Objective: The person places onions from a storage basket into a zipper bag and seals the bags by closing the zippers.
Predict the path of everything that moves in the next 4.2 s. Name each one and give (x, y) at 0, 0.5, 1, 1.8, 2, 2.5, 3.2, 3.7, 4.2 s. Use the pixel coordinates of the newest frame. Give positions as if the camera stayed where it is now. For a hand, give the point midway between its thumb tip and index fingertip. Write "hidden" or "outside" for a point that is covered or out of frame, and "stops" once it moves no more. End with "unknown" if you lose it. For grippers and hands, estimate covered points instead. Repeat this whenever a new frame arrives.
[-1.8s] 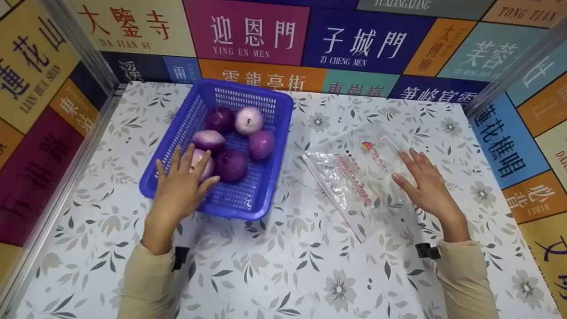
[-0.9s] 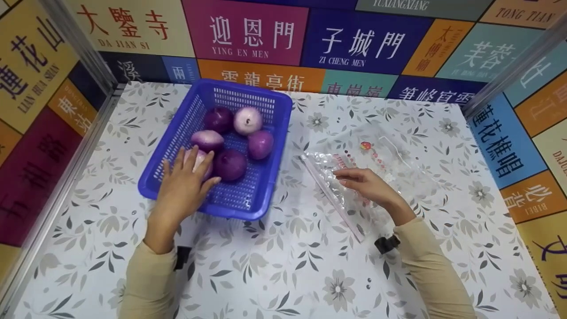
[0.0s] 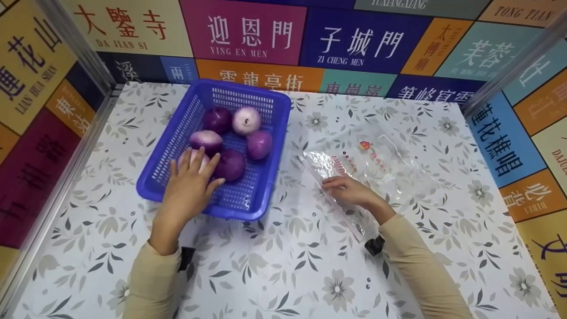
left hand: (227, 163) (239, 166) (267, 171) (329, 203) (331, 202) stops
right hand: (331, 186) (332, 185) (334, 184) (335, 184) (335, 183) (335, 184) (336, 183) (341, 181) (349, 175)

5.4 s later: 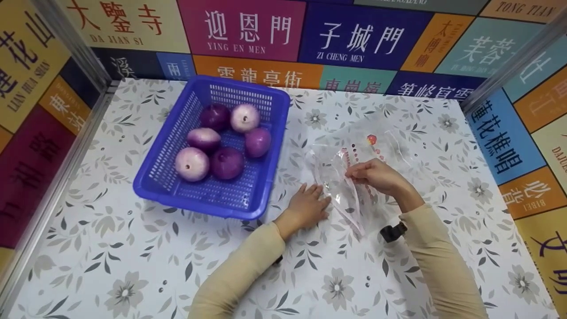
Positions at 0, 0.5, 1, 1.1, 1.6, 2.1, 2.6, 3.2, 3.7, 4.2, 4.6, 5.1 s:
right hand: (354, 170) (372, 155) (381, 149) (380, 150) (374, 161) (364, 166) (357, 168) stops

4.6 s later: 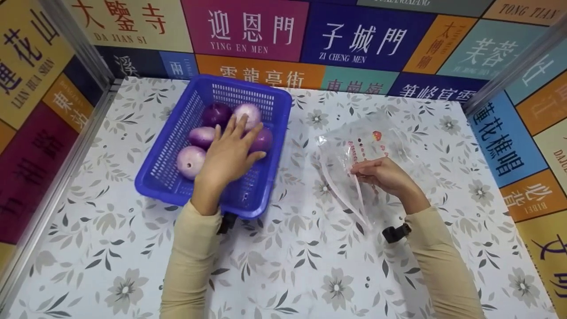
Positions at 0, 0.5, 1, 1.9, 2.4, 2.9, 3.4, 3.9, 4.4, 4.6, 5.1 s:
dark purple onion: (229, 163) (229, 163) (229, 163) (229, 163) (229, 163) (233, 163) (234, 162) (235, 162) (236, 158) (236, 153) (236, 146)

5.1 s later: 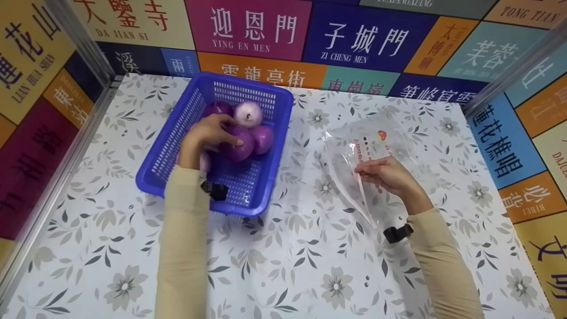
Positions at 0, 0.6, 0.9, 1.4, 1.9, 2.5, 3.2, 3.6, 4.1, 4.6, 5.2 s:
dark purple onion: (237, 144) (246, 137) (254, 135) (265, 135) (277, 135) (292, 141) (306, 150) (316, 157) (327, 166) (330, 168) (332, 172)
left hand: (246, 131) (254, 122) (262, 120) (274, 120) (285, 122) (302, 128) (317, 138) (327, 144) (338, 154) (340, 158) (341, 160)

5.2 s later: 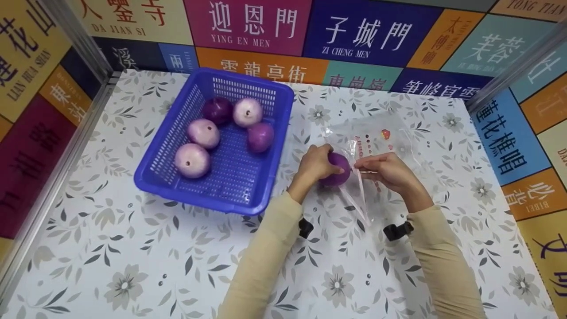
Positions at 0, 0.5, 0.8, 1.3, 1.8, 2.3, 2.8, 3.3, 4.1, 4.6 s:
dark purple onion: (333, 169) (335, 171) (335, 174) (336, 176) (338, 176) (340, 176) (342, 174) (345, 172) (352, 167) (357, 167)

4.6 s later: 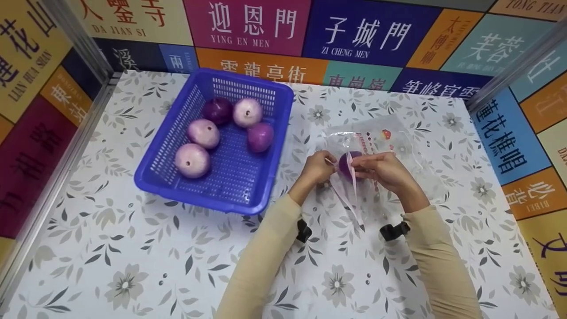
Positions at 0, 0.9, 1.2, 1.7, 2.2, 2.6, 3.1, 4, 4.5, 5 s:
left hand: (340, 161) (344, 142) (340, 132) (321, 115) (296, 104) (276, 104) (264, 112) (260, 122) stops

